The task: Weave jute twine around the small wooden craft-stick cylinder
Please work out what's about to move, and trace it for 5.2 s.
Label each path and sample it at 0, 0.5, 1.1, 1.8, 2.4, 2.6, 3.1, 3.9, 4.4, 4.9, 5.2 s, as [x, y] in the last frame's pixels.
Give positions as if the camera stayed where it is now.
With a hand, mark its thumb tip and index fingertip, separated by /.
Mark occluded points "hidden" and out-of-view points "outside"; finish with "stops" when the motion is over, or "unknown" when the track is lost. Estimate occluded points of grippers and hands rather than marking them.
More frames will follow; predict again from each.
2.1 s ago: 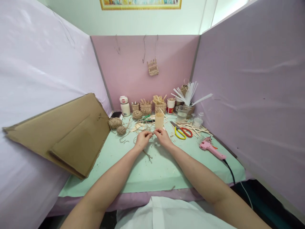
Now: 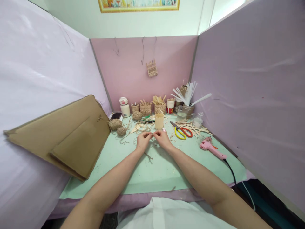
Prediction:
right hand: [154, 134]/[153, 136] [154, 133]/[153, 136] [155, 134]/[153, 134] [155, 133]/[154, 135] [154, 133]/[154, 135] [155, 132]/[154, 135] [157, 130]/[158, 132] [155, 133]/[153, 134] [154, 133]/[154, 136] [157, 130]/[156, 132] [156, 130]/[155, 132]

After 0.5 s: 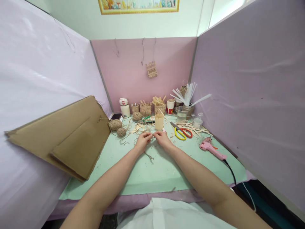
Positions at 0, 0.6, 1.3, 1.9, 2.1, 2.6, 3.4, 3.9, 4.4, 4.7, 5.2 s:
right hand: [154, 133]/[153, 136] [155, 134]/[153, 135] [155, 134]/[154, 136] [154, 133]/[154, 135] [155, 133]/[154, 135] [157, 130]/[158, 132] [155, 134]/[153, 134] [154, 133]/[154, 137] [157, 131]/[156, 132] [156, 130]/[155, 133] [154, 132]/[154, 134]

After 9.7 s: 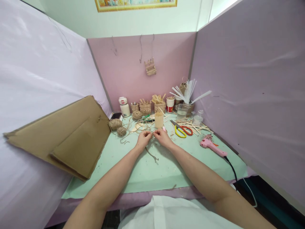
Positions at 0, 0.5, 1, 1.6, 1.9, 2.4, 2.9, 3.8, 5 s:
right hand: [154, 133]/[154, 136] [155, 132]/[155, 133] [154, 132]/[153, 133] [154, 133]/[153, 134] [154, 131]/[153, 132] [154, 131]/[154, 133] [157, 128]/[157, 131] [155, 131]/[153, 131] [154, 133]/[152, 133]

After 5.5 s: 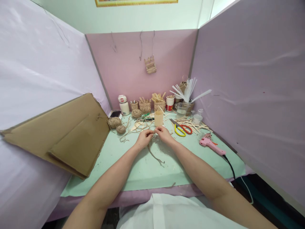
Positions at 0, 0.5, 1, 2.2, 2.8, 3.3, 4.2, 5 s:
left hand: [153, 134]/[155, 133] [152, 135]/[155, 133] [152, 133]/[154, 133] [151, 133]/[153, 132] [151, 134]/[152, 133] [151, 133]/[149, 130] stops

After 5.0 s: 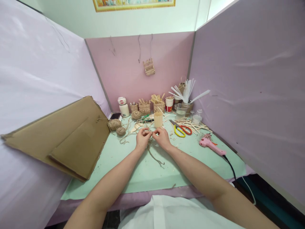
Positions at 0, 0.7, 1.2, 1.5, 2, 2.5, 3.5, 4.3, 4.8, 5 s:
left hand: [153, 132]/[148, 129] [152, 132]/[149, 129] [152, 134]/[150, 129] [156, 135]/[152, 131] [155, 135]/[152, 131] [146, 128]/[145, 125] [143, 129]/[142, 128] [148, 130]/[145, 128] [152, 133]/[149, 131] [153, 135]/[151, 132]
right hand: [154, 133]/[154, 135] [154, 131]/[154, 133] [153, 132]/[153, 134] [157, 129]/[157, 131] [157, 126]/[157, 128] [150, 135]/[148, 131] [167, 122]/[165, 123] [161, 130]/[160, 126] [152, 134]/[150, 133] [153, 133]/[152, 135]

